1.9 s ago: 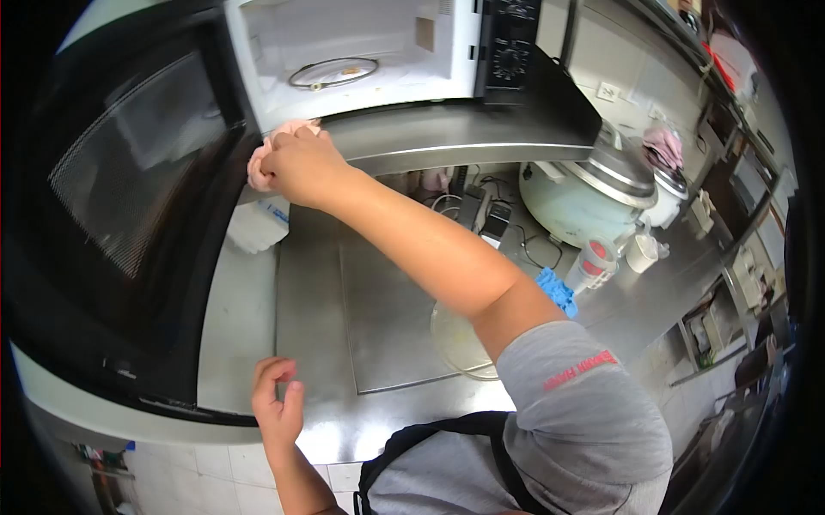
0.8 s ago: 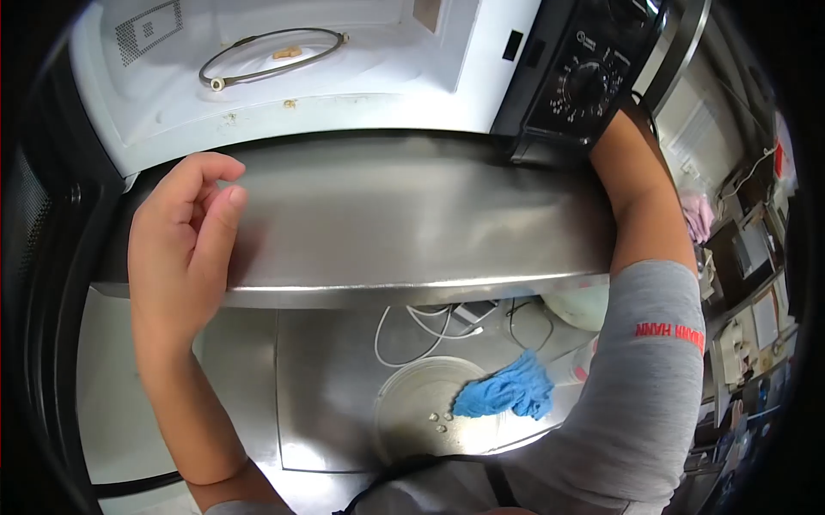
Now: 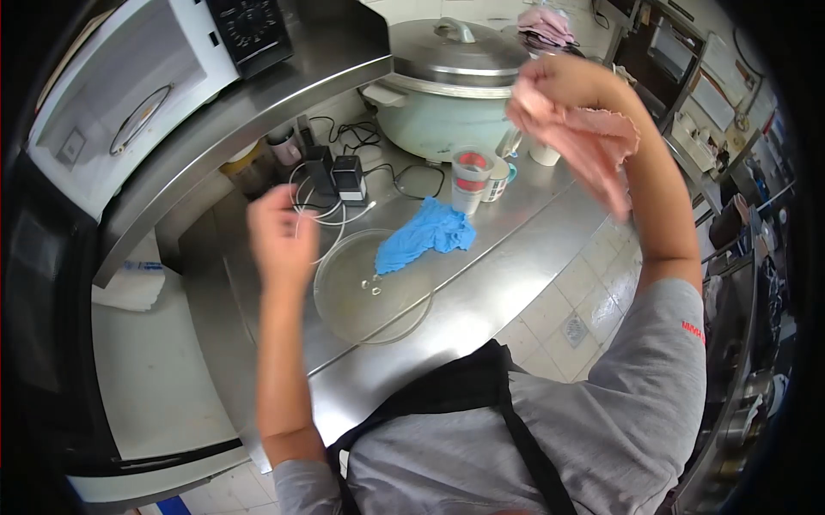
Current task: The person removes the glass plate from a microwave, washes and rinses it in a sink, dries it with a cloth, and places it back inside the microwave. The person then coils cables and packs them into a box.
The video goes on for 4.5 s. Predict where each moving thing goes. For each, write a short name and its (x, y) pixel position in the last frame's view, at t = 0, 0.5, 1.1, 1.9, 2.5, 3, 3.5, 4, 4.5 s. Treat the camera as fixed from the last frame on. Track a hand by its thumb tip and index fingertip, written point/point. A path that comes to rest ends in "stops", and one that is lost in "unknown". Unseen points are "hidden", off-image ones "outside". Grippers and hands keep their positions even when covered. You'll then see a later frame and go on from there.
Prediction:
salmon pink cloth: (583, 142) (526, 216) stops
clear plastic tumbler with red print: (469, 182) (465, 179) (301, 14) outside outside outside outside hidden hidden
white mug with teal handle: (496, 179) (491, 176) (487, 176) (358, 8) (323, 16) (308, 11) outside hidden hidden
white paper food container: (544, 151) (544, 151) (544, 151) (544, 151) (549, 139) (547, 130) (447, 188) (325, 21) hidden
crumpled clear plastic bag: (558, 132) (558, 132) (558, 132) (558, 132) (558, 132) (562, 113) (458, 142) (221, 354) (291, 446)
left hand: (310, 211)/(293, 190) (469, 180)/(462, 170) outside outside (319, 17)/outside (309, 6)/outside (442, 151)/(444, 132) (218, 370)/(192, 358) (266, 450)/(276, 447)
right hand: (540, 97)/(534, 100) (514, 181)/(500, 161) (504, 179)/(504, 180) outside/(394, 16) (545, 140)/(554, 123) (567, 138)/(568, 131) (506, 162)/(503, 151) (349, 10)/(354, 2) (325, 10)/(320, 2)

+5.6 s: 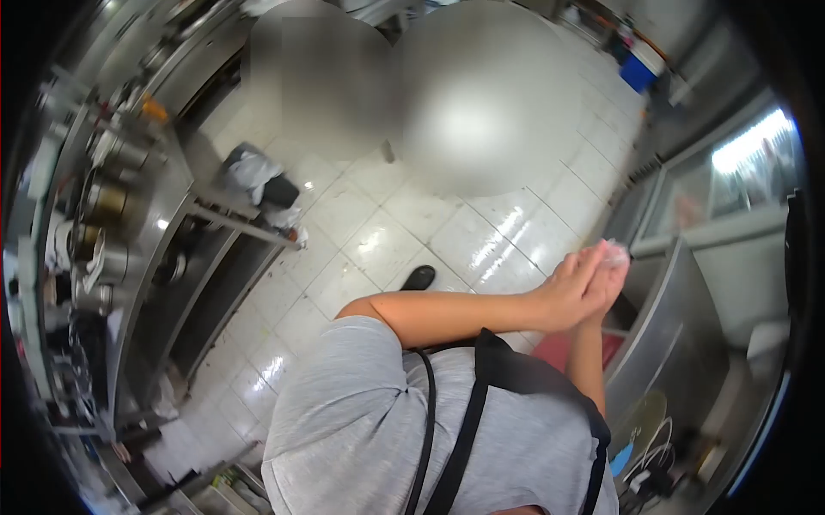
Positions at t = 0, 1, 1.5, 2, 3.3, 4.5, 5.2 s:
blue cloth: (621, 458) (621, 458) (621, 458) (621, 458) (565, 506) hidden hidden
round glass microwave plate: (641, 430) (641, 430) (641, 430) (641, 430) (642, 423) (612, 33) outside
left hand: (597, 293)/(600, 246) (294, 177)/(297, 190) (367, 207)/(361, 203) (608, 247)/(614, 237) (666, 392)/(659, 393) (583, 16)/(585, 21) outside
right hand: (602, 257)/(599, 250) (376, 211)/(389, 207) (466, 313)/(479, 312) (579, 469)/(584, 467) (568, 496)/(567, 512) (676, 152)/(678, 154) (624, 88)/(626, 92)

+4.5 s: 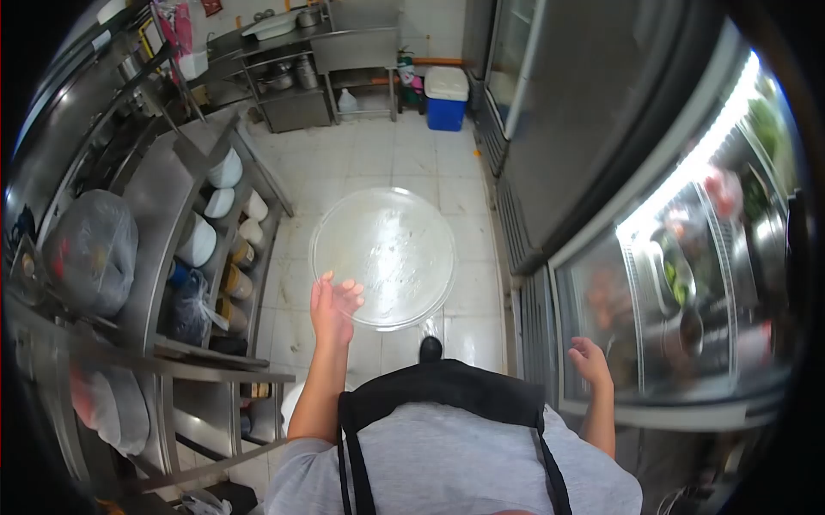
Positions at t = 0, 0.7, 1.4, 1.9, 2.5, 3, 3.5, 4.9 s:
round glass microwave plate: (384, 257) (283, 136) (318, 31) (331, 31) (336, 62) (336, 60) (337, 59) (343, 53)
green scouring pad: hidden hidden hidden (308, 15) (308, 15) (308, 16) (348, 47) hidden
left hand: (322, 281)/(332, 276) (259, 142)/(261, 145) (301, 34)/(301, 37) (325, 32)/(325, 32) (338, 65)/(338, 67) (336, 67)/(336, 69) (334, 55)/(336, 57) (335, 47)/(335, 49)
right hand: (572, 352)/(574, 340) (446, 192)/(450, 191) (390, 43)/(392, 43) (359, 28)/(361, 30) (310, 9)/(309, 9) (308, 13)/(307, 13) (349, 47)/(350, 46) (341, 45)/(341, 44)

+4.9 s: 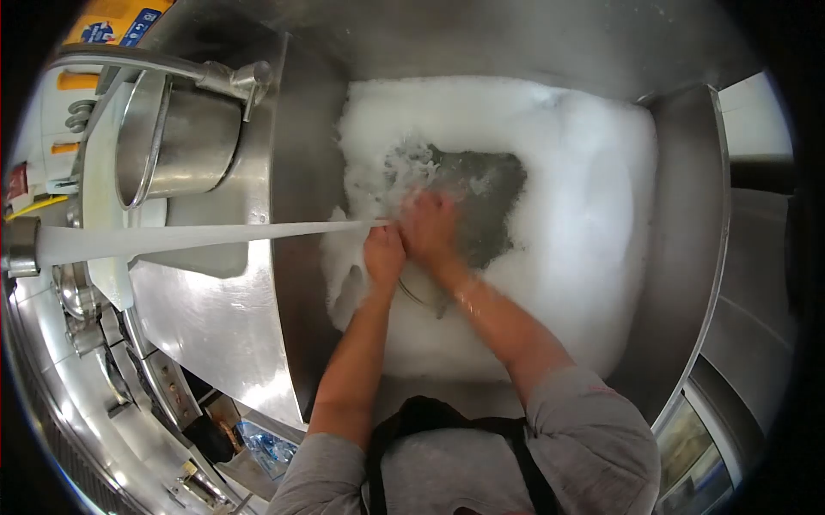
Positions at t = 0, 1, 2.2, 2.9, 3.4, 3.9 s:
round glass microwave plate: (432, 257) (428, 240) (410, 220) (415, 224) (420, 207) (429, 259)
green scouring pad: hidden hidden (444, 178) (431, 188) (429, 217) hidden
left hand: (391, 227)/(390, 228) (393, 221)/(395, 226) (387, 214)/(387, 198) (390, 216)/(391, 203) (395, 213)/(393, 203) (401, 192)/(418, 200)
right hand: (413, 218)/(410, 198) (430, 237)/(422, 231) (428, 206)/(432, 180) (432, 203)/(426, 187) (408, 256)/(409, 226) (425, 238)/(424, 211)

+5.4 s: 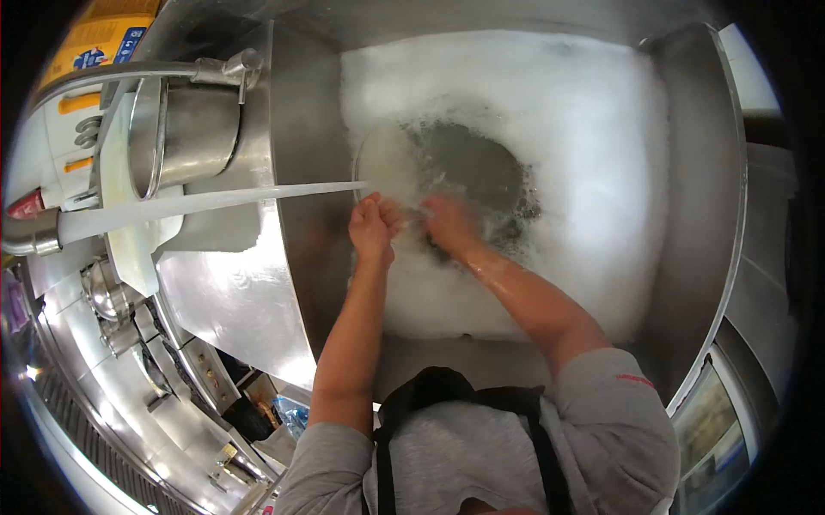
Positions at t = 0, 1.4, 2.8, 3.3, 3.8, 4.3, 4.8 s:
round glass microwave plate: (393, 180) (412, 171) (438, 182) (444, 181) (437, 164) (442, 155) (424, 172)
left hand: (370, 197)/(376, 195) (398, 205)/(384, 160) (421, 194)/(414, 148) (427, 186)/(417, 143) (416, 150)/(418, 139) (400, 134)/(409, 138) (390, 158)/(397, 163)
right hand: (426, 221)/(422, 209) (433, 176)/(437, 149) (456, 144)/(455, 140) (450, 139)/(453, 134) (474, 176)/(478, 165) (473, 209)/(478, 194) (460, 228)/(463, 205)

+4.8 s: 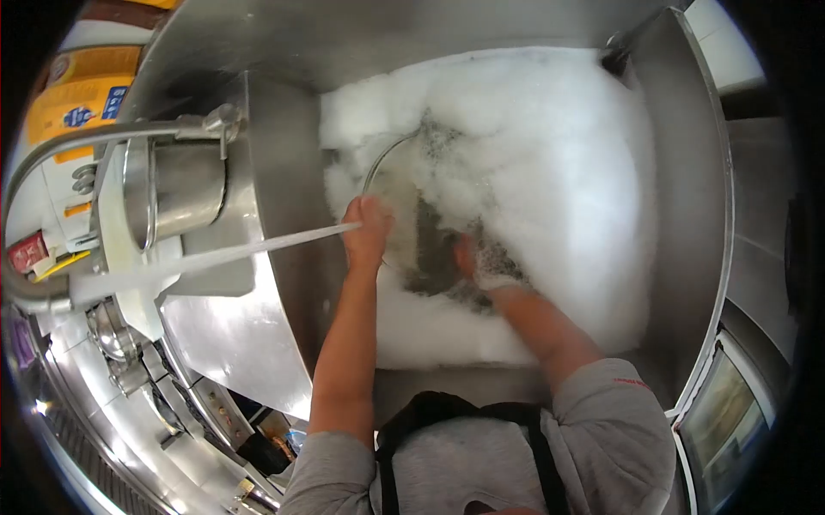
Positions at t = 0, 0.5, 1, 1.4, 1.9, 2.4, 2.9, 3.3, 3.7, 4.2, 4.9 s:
round glass microwave plate: (406, 206) (331, 218) (272, 271) stops
green scouring pad: hidden (446, 202) (339, 220) (326, 274) (338, 250) (344, 253) (248, 180) (249, 183) (321, 195) (274, 221) (282, 175)
left hand: (371, 196)/(379, 200) (260, 267)/(276, 260) (217, 308)/(234, 299) (220, 304)/(234, 299) (218, 307)/(234, 296) stops
right hand: (450, 255)/(451, 231) (438, 182)/(442, 175) (327, 255)/(313, 231) (329, 299)/(321, 293) (336, 267)/(339, 262) (347, 266)/(347, 261) (250, 215)/(228, 197) (255, 214)/(244, 201) (320, 229)/(301, 201) (276, 231)/(270, 219) (271, 198)/(276, 185)

